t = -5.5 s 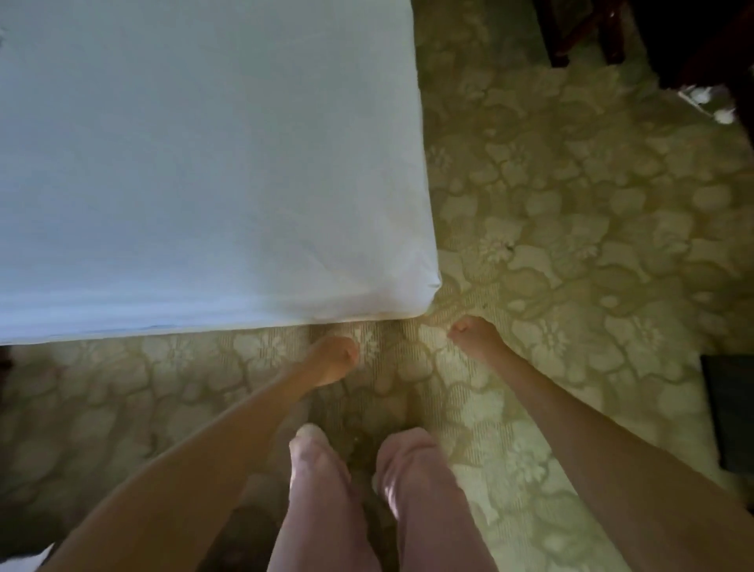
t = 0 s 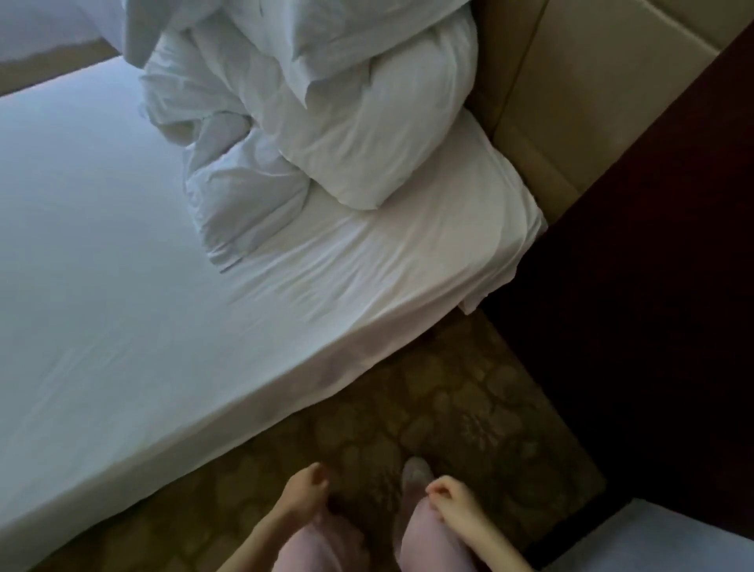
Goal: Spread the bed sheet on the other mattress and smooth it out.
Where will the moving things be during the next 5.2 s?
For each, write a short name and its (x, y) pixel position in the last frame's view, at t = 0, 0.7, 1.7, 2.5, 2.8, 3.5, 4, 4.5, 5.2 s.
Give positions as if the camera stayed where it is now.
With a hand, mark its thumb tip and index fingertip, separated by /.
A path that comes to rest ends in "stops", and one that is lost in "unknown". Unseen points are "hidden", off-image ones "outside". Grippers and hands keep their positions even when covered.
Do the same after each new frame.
white bed sheet: (165, 307) (272, 307) (302, 308) (314, 290) (307, 293) (301, 291) (297, 302) (304, 296) (312, 285)
left hand: (325, 480)/(334, 482) (321, 367)/(336, 368) (348, 380)/(355, 381) (336, 368)/(344, 368) (339, 368)/(345, 371) (338, 371)/(345, 363) (350, 369)/(354, 363) (355, 360)/(355, 352) (354, 372)/(360, 343)
right hand: (429, 489)/(422, 488) (387, 320)/(400, 318) (403, 341)/(418, 334) (394, 332)/(386, 330) (391, 333)/(388, 338) (402, 335)/(397, 340) (392, 337)/(389, 339) (392, 328)/(390, 330) (395, 321)/(393, 319)

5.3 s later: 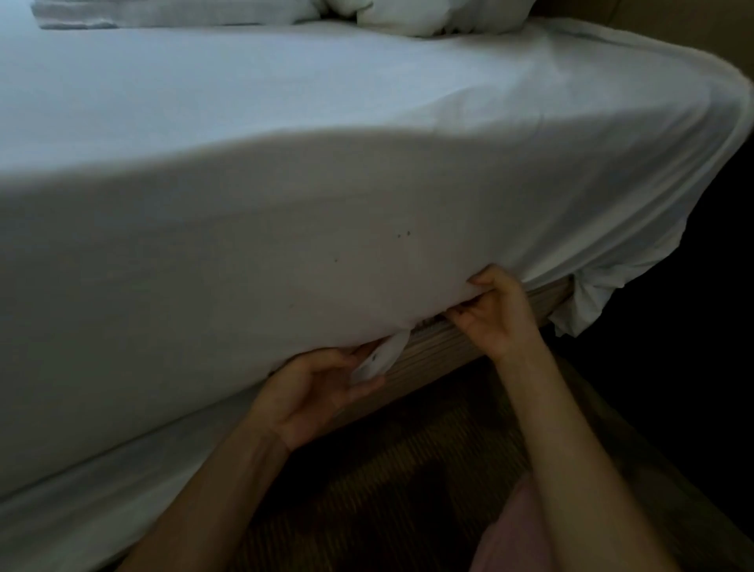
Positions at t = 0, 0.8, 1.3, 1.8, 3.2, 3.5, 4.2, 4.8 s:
white bed sheet: (283, 195) (232, 221) (27, 216) outside (88, 215) (59, 216) (17, 227) (18, 218)
left hand: (364, 368)/(384, 322) (355, 372)/(362, 358) (122, 459)/(127, 446) (124, 459)/(140, 406) (204, 457)/(207, 464) (126, 458)/(137, 443) (162, 451)/(154, 405) (189, 429)/(171, 411)
right hand: (460, 281)/(454, 266) (432, 330)/(423, 331) (219, 413)/(208, 414) (162, 433)/(175, 377) (328, 372)/(316, 381) (316, 371)/(307, 363) (262, 374)/(285, 327) (272, 368)/(280, 334)

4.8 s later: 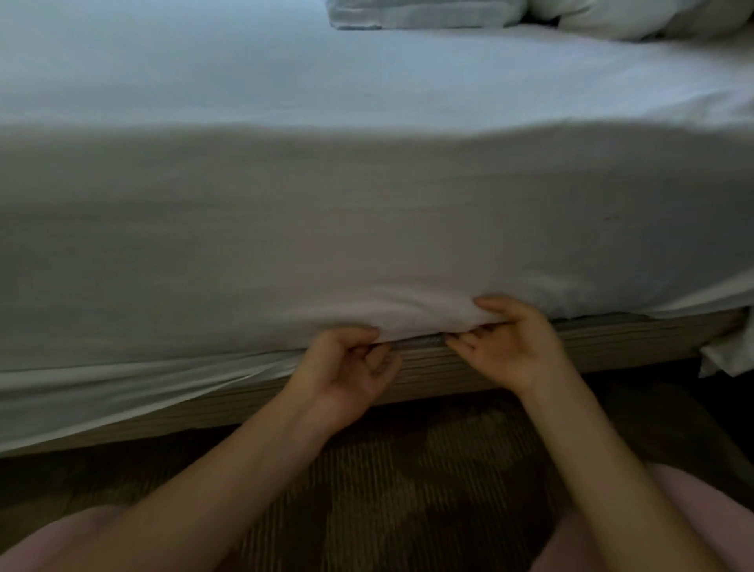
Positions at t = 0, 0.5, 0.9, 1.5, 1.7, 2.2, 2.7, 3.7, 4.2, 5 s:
white bed sheet: (330, 159) (347, 163) (348, 164) (190, 147) (96, 158) outside (11, 179) outside outside outside
left hand: (384, 341)/(380, 322) (409, 344)/(404, 314) (411, 342)/(413, 306) (141, 356)/(156, 350) (34, 373)/(51, 364) outside outside/(20, 396) outside outside outside/(5, 393)
right hand: (479, 303)/(467, 285) (526, 277)/(490, 274) (534, 263)/(487, 254) (302, 344)/(311, 339) (314, 348)/(316, 326) (326, 346)/(332, 317) (171, 378)/(221, 346) (77, 413)/(126, 360) outside/(23, 364) outside/(100, 358)

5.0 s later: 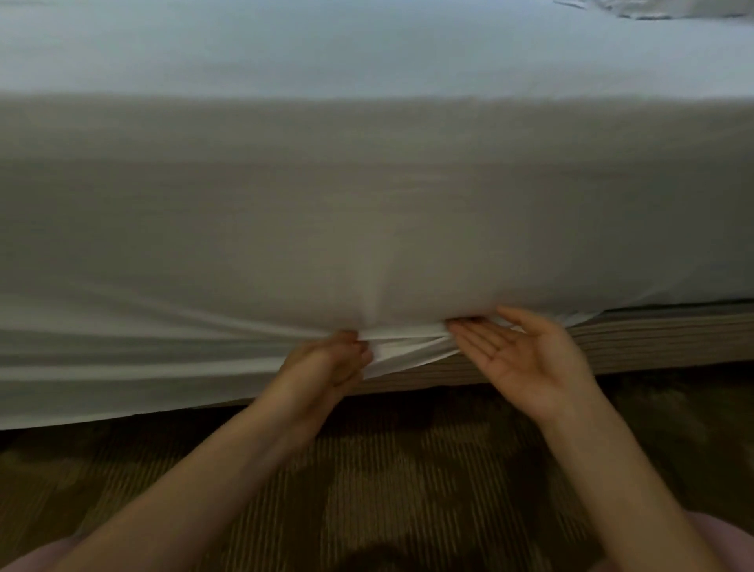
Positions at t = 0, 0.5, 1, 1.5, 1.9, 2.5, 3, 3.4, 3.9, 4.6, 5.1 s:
white bed sheet: (377, 153) (404, 161) (385, 152) (385, 154) (362, 155) (336, 158) (338, 143) (357, 138) (190, 144) outside (28, 156)
left hand: (359, 349)/(368, 336) (387, 320)/(410, 322) (387, 317)/(387, 274) (374, 336)/(390, 313) (355, 348)/(360, 338) (342, 331)/(360, 320) (371, 314)/(368, 278) (306, 329)/(318, 322) (1, 349)/(15, 359) outside outside/(22, 366)
right hand: (499, 315)/(460, 308) (484, 285)/(457, 271) (484, 259)/(458, 249) (452, 287)/(443, 295) (456, 298)/(453, 299) (459, 277)/(447, 276) (460, 248)/(430, 240) (383, 324)/(367, 343) (206, 351)/(199, 346) (12, 355)/(22, 356) (156, 340)/(119, 335)

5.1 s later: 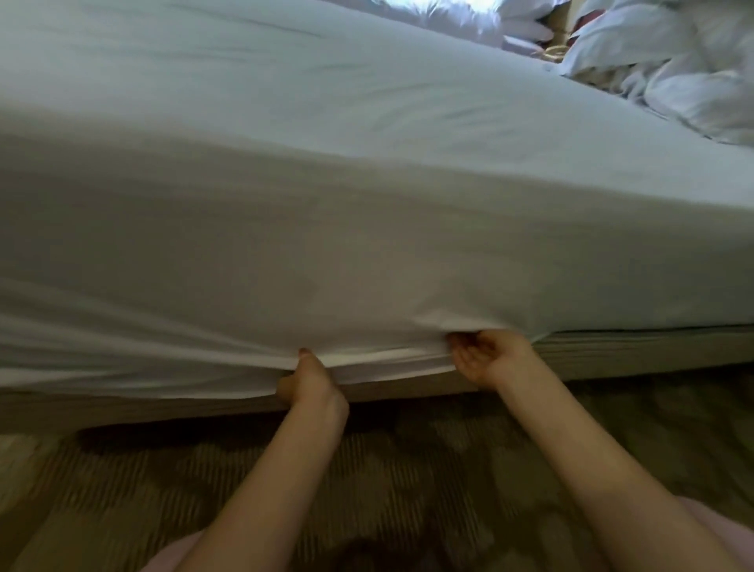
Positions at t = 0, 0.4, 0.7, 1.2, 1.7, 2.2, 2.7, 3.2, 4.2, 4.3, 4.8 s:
white bed sheet: (377, 189) (399, 192) (439, 193) (483, 196) (476, 196) (445, 189) (387, 190) (364, 187) (385, 170) (378, 166) (330, 163)
left hand: (309, 345)/(303, 358) (326, 334)/(342, 337) (364, 316)/(358, 330) (388, 286)/(390, 276) (387, 277)/(386, 264) (364, 293)/(386, 316) (322, 327)/(336, 326) (309, 313)/(323, 306) (239, 307)/(263, 289) (232, 305)/(260, 281) outside/(34, 339)
right hand: (472, 338)/(466, 334) (482, 329)/(475, 327) (504, 318)/(479, 316) (517, 286)/(468, 270) (510, 282)/(450, 274) (483, 313)/(456, 311) (464, 294)/(411, 286) (450, 303)/(400, 301) (414, 304)/(358, 330) (400, 314)/(342, 332) (326, 322)/(303, 334)

